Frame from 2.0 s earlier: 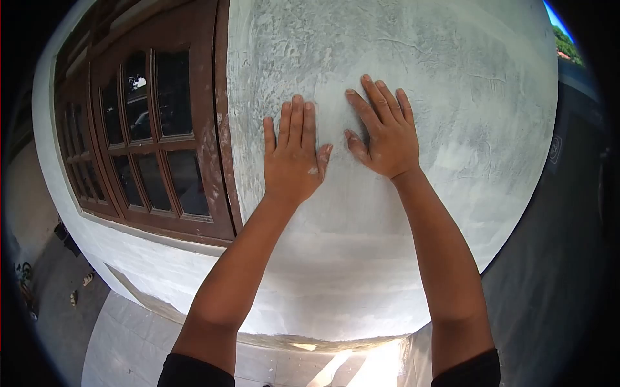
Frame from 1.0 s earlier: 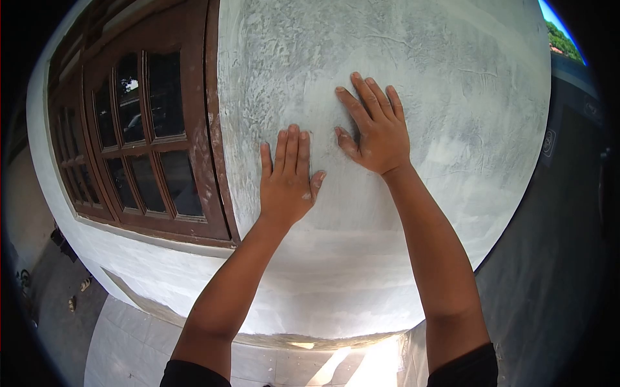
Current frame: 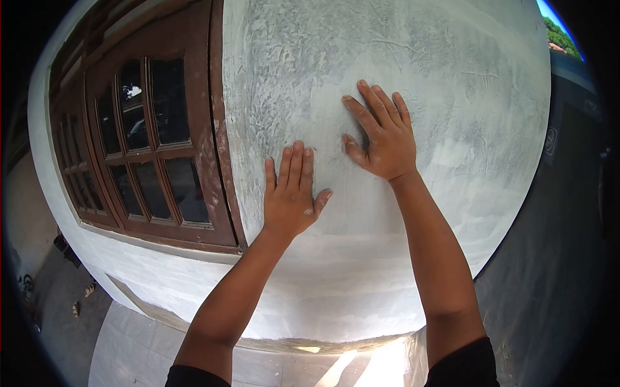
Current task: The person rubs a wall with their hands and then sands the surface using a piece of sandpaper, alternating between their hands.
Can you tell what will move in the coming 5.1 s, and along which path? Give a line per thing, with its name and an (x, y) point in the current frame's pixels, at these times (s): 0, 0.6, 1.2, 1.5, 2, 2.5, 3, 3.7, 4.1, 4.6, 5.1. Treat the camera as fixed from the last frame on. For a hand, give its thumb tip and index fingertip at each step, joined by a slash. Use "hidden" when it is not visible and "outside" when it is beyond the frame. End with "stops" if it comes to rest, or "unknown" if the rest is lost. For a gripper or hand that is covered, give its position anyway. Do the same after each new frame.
small beige piece of sandpaper: (302, 164) (302, 143) (295, 104) (307, 150) (306, 122) (303, 129) (304, 129) (308, 146) (312, 106) (315, 122) (311, 122)
left hand: (328, 181)/(304, 143) (327, 168)/(305, 129) (326, 139)/(299, 99) (330, 174)/(310, 134) (327, 148)/(310, 110) (324, 156)/(308, 118) (325, 155)/(310, 117) (325, 158)/(310, 121) (334, 129)/(315, 90) (333, 145)/(319, 106) (332, 146)/(314, 109)

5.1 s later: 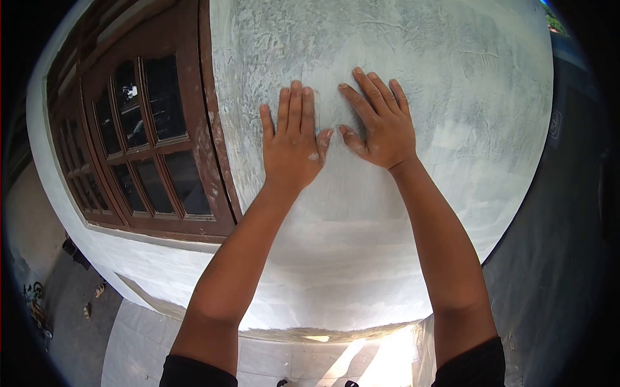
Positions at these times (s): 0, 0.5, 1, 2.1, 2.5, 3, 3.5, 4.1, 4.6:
small beige piece of sandpaper: (304, 107) (292, 125) (282, 115) (301, 167) (278, 123) (282, 125) (272, 116) (278, 149) (289, 140)
left hand: (326, 131)/(306, 95) (319, 147)/(297, 114) (308, 139)/(285, 105) (314, 174)/(296, 142) (299, 143)/(280, 109) (304, 145)/(283, 111) (298, 137)/(277, 104) (304, 164)/(281, 134) (313, 156)/(289, 123)

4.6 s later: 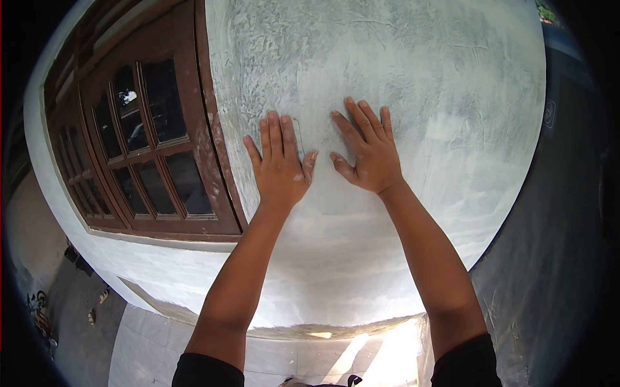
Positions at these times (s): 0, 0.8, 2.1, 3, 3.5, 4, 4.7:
small beige piece of sandpaper: (287, 136) (303, 99) hidden (307, 208) (308, 207) (307, 196) (310, 177)
left hand: (310, 151)/(285, 120) (255, 97)/(245, 58) (275, 116)/(276, 75) (273, 116)/(277, 78) unknown
right hand: (333, 156)/(333, 117) (262, 144)/(298, 103) unknown

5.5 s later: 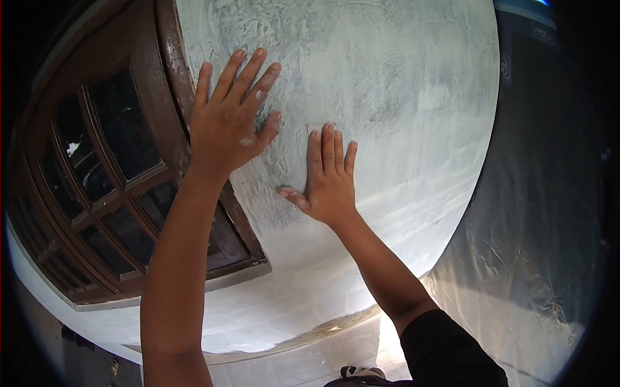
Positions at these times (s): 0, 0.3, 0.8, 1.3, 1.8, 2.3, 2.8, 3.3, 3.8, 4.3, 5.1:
small beige piece of sandpaper: (322, 144) (319, 192) (318, 181) (316, 173) (318, 152) (320, 128) (316, 128) (312, 127) (325, 123) (329, 133) (325, 167)
right hand: (281, 201)/(317, 146) (289, 232)/(314, 185) (287, 223)/(315, 174) (287, 222)/(311, 168) unknown

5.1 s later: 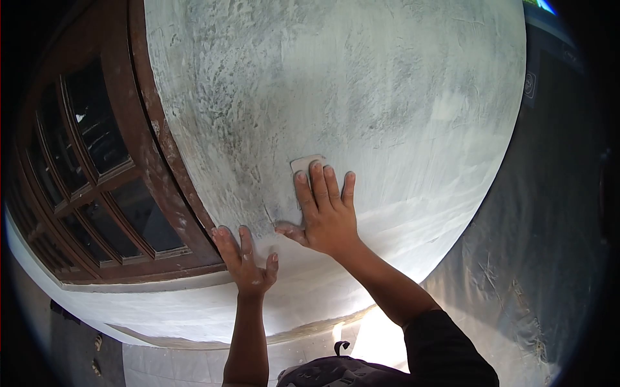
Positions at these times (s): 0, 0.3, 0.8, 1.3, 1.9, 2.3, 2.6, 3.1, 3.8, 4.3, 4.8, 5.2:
small beige piece of sandpaper: (311, 176) (310, 218) (306, 213) (305, 197) (309, 194) (303, 155) (313, 186) (312, 159) (308, 178) (302, 146) (299, 144) (295, 148)
left hand: (273, 253)/(243, 228) (282, 267)/(250, 238) (312, 277)/(287, 236) (349, 251)/(309, 199) (331, 199)/(308, 174) (329, 171)/(306, 140) (334, 201)/(312, 176) (336, 176)/(315, 145) (326, 194)/(313, 172) (326, 177)/(308, 141) (311, 185)/(310, 147) (301, 192)/(307, 169)
right hand: (278, 229)/(298, 178) (283, 254)/(301, 211) (284, 245)/(295, 208) (309, 231)/(304, 200) (365, 206)/(374, 177) (371, 206)/(372, 183) (374, 207)/(374, 185) unknown

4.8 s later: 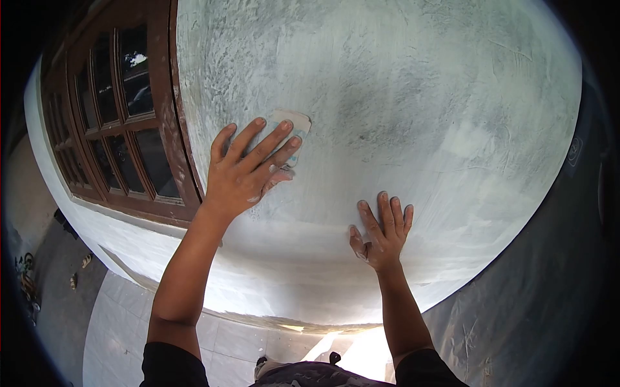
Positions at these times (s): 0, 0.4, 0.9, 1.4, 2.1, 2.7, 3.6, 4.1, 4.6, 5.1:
small beige piece of sandpaper: (288, 135) (284, 139) (287, 138) (289, 134) (286, 138) (292, 122) (293, 143) (285, 163) (291, 192) (294, 206)
left hand: (289, 178)/(295, 141) (281, 182)/(287, 161) (295, 167)/(287, 152) (314, 172)/(299, 124) (302, 166)/(298, 127) (301, 162)/(299, 125) (304, 179)/(300, 148) (301, 195)/(293, 165) (302, 211)/(296, 184) (307, 218)/(297, 192)

